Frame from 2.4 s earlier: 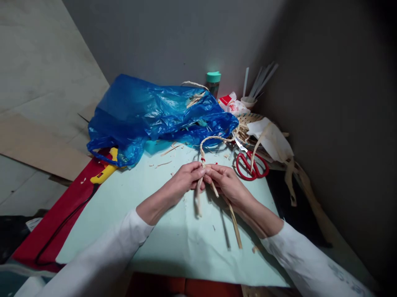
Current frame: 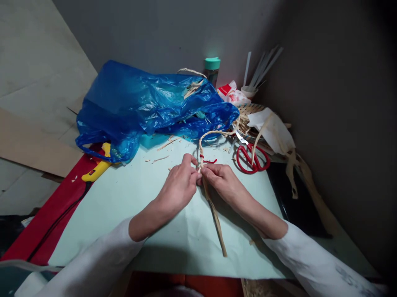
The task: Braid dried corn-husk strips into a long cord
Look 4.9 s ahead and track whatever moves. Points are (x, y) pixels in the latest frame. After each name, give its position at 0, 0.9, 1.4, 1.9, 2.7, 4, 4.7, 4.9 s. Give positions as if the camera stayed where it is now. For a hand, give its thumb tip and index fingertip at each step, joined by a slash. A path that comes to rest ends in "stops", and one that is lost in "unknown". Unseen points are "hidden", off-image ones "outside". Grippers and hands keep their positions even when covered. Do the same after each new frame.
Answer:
narrow corn-husk strip: (258, 137) (258, 137) (258, 137) (258, 137) (258, 137) (249, 149) (227, 175) (221, 181)
left hand: (197, 173)/(201, 167) (209, 179)/(205, 185) (207, 169)/(210, 170) (206, 170)/(202, 167) (206, 168)/(201, 176) (202, 163)/(198, 172) stops

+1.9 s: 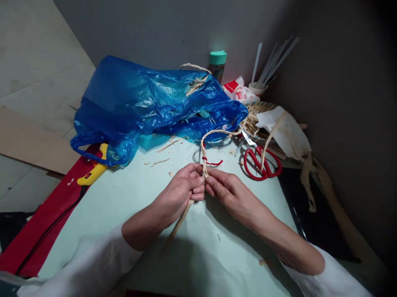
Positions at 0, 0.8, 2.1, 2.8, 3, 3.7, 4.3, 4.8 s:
narrow corn-husk strip: (269, 140) (269, 140) (261, 154) (234, 185) (227, 190) (227, 193) (269, 217) (263, 216)
left hand: (210, 177)/(206, 173) (210, 175)/(205, 184) (206, 169)/(201, 179) (206, 169)/(204, 178) (207, 171)/(203, 178) (204, 170)/(202, 177) (209, 177)/(210, 183) (210, 179)/(214, 182)
right hand: (206, 178)/(195, 179) (213, 183)/(211, 182) (279, 138)/(259, 132) (221, 171)/(214, 194) (214, 179)/(217, 203) (213, 178)/(215, 173) (216, 189)/(211, 187) (214, 192)/(208, 191)

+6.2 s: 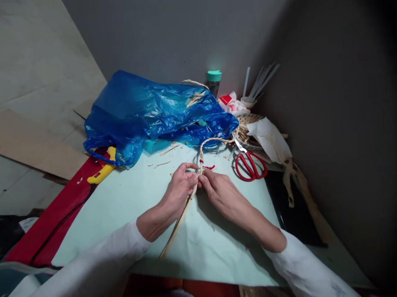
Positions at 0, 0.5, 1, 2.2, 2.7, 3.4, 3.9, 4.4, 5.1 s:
left hand: (202, 177)/(198, 169) (200, 179)/(201, 176) (204, 195)/(210, 197) (207, 184)/(205, 185) (205, 180)/(204, 180) (201, 183)/(200, 190) (207, 195)/(209, 200) (208, 178)/(206, 182) (207, 185)/(205, 190)
right hand: (202, 176)/(202, 186) (202, 177)/(207, 191) (203, 175)/(199, 186) (212, 190)/(212, 191) (207, 181)/(207, 186) (204, 180)/(209, 197) (204, 178)/(200, 186) (204, 181)/(204, 193) (213, 187)/(219, 196)

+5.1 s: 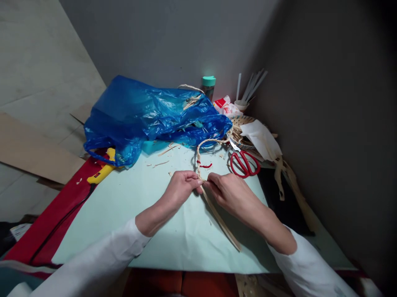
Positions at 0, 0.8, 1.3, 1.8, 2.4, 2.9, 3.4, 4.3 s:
wide corn-husk strip: (278, 173) (278, 173) (278, 173) (278, 173) (278, 173) (278, 173) (276, 169) (273, 159)
left hand: (204, 181)/(201, 186) (204, 180)/(204, 179) (199, 181)/(198, 177) (205, 190)/(206, 197) (206, 177)/(206, 182) (204, 179)/(200, 183) (201, 175)/(197, 183) (202, 174)/(200, 179)
right hand: (209, 183)/(215, 192) (207, 174)/(206, 180) (198, 178)/(202, 194) (201, 178)/(197, 189) (200, 178)/(204, 191) (203, 182)/(200, 182) unknown

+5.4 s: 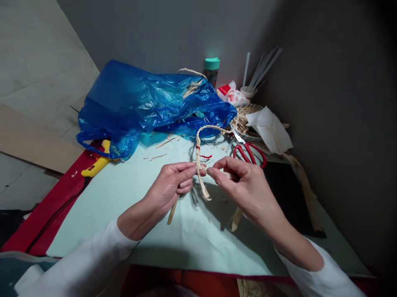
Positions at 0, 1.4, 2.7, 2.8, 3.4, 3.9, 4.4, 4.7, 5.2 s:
braided corn-husk cord: (198, 146) (199, 149) (200, 149) (201, 148) (200, 151) (199, 150) (196, 153) (195, 154) (193, 157)
wide corn-husk strip: (236, 216) (181, 231) (220, 230) (221, 230) (235, 239) (232, 243) (227, 244) (227, 246) hidden
left hand: (201, 169)/(205, 170) (204, 175)/(204, 176) (204, 178)/(208, 178) (203, 179)/(208, 177) (197, 180)/(196, 173) (195, 188)/(196, 196) (192, 174)/(195, 174) (206, 185)/(203, 181) (196, 186)/(196, 193)
right hand: (210, 171)/(213, 180) (205, 176)/(210, 187) (214, 170)/(211, 178) (205, 173)/(203, 183) (200, 178)/(204, 195) (200, 179)/(202, 196) (199, 180)/(201, 195) (197, 183)/(197, 192) (199, 187)/(195, 198)

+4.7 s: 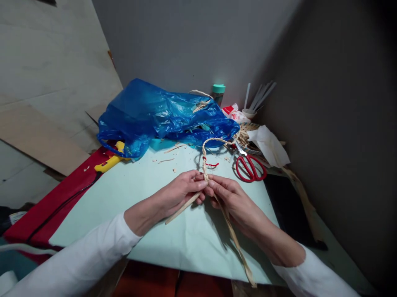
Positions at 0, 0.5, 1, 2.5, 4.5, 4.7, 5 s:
braided corn-husk cord: (205, 156) (201, 159) (202, 159) (201, 159) (198, 162) (198, 159) (198, 158)
wide corn-husk strip: (233, 235) hidden hidden (209, 248) hidden hidden (217, 226)
left hand: (213, 183)/(209, 182) (202, 186)/(201, 194) (202, 191)/(202, 202) (201, 199)/(203, 205) (201, 188)/(195, 197) (201, 186)/(195, 194) (202, 185)/(200, 189)
right hand: (205, 181)/(204, 191) (205, 188)/(201, 198) (207, 200)/(206, 202) (204, 187)/(208, 201) outside unknown

